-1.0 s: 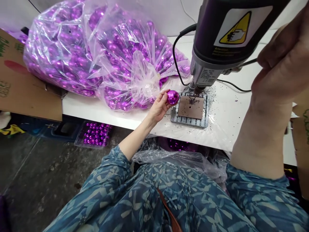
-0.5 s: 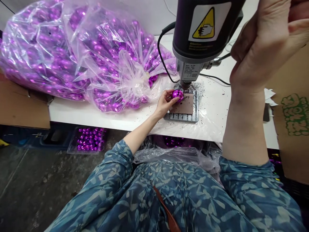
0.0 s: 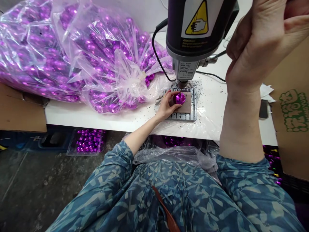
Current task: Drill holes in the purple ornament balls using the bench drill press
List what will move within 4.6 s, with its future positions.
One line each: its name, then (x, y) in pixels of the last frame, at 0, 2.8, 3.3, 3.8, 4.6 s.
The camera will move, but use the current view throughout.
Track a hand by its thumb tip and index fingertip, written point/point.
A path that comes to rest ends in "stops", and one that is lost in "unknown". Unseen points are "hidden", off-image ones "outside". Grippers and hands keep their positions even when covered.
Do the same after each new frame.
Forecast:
purple ornament ball: hidden hidden (163, 85) (169, 96) (179, 99)

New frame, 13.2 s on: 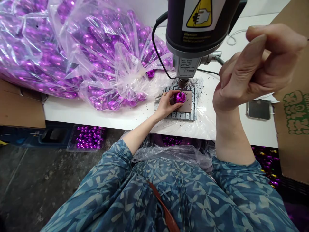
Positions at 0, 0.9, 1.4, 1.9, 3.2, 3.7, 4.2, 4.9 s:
drill press feed lever: (220, 61) (219, 63) (221, 57) (223, 50) (223, 53) (225, 53) (221, 58) (220, 64)
purple ornament ball: (181, 97) (181, 97) (170, 143) hidden hidden hidden hidden hidden
purple ornament ball: (150, 73) (150, 73) (150, 73) (151, 69) (175, 95) (181, 98) stops
left hand: (182, 104)/(179, 93) (182, 104)/(179, 93) (170, 153)/(175, 145) (155, 78)/(157, 72) (177, 97)/(170, 92) (182, 104)/(179, 93) stops
right hand: (260, 38)/(230, 34) (248, 59)/(221, 53) unknown

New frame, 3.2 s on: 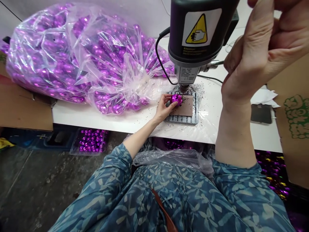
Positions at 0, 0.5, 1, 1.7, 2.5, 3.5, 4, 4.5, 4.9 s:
drill press feed lever: (219, 63) (220, 63) (217, 67) (217, 71) (218, 65) (222, 56) (221, 58) (220, 59) (220, 61)
purple ornament ball: hidden hidden hidden hidden hidden hidden (162, 81) (170, 96) (177, 100)
left hand: (178, 101)/(171, 97) (183, 108)/(180, 98) (185, 108)/(181, 98) (185, 108)/(181, 98) (185, 108)/(180, 98) (168, 75)/(170, 71) (159, 69)/(162, 75) (168, 91)/(168, 92) (180, 102)/(173, 96)

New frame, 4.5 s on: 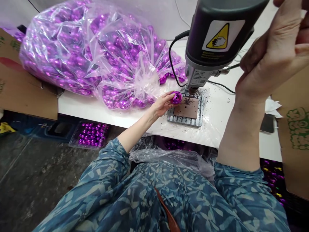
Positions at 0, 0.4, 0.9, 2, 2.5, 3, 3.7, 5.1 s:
drill press feed lever: (234, 66) (234, 68) (234, 68) (228, 79) (232, 71) (233, 70) (235, 68) (233, 71)
purple ornament ball: (177, 97) (183, 102) (187, 104) (188, 104) (188, 104) hidden hidden hidden
purple ornament ball: hidden hidden hidden hidden hidden hidden (167, 78) (186, 103)
left hand: (176, 92)/(175, 93) (186, 104)/(179, 97) (190, 110)/(187, 99) (189, 111)/(186, 100) (190, 110)/(186, 100) (172, 151)/(176, 143) (170, 82)/(170, 77) (188, 108)/(185, 98)
right hand: outside/(265, 5) outside/(264, 9) (299, 2)/(261, 7) (232, 88)/(229, 79) (279, 37)/(251, 35) unknown

